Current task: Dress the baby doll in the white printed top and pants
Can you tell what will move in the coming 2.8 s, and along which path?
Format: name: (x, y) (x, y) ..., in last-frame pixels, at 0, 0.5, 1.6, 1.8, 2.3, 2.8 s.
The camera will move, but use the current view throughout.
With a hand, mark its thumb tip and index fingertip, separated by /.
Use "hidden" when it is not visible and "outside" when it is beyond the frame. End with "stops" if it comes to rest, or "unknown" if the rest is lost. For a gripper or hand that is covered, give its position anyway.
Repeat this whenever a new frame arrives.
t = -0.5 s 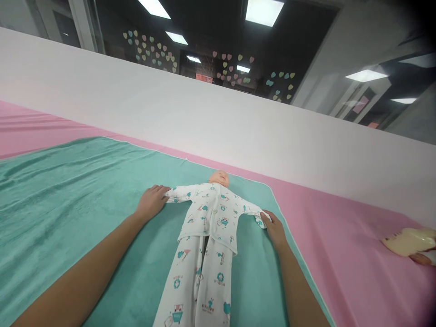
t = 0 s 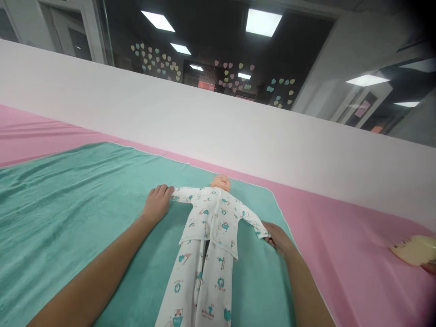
left hand: (168, 196)/(172, 191) (170, 192)/(172, 193) (169, 199)/(170, 195) (170, 200)/(169, 194) (171, 198)/(171, 199) (167, 199)/(163, 194)
right hand: (262, 222)/(261, 229) (264, 218)/(263, 218) (264, 218)/(262, 220) (264, 218)/(261, 220) (263, 218)/(260, 220) (263, 221)/(265, 219)

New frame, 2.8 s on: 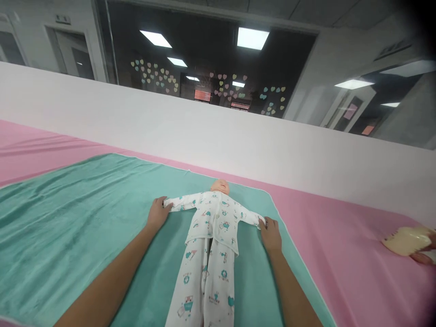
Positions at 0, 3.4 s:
white printed baby top: (215, 216) (206, 237)
left hand: (173, 203)/(169, 199) outside

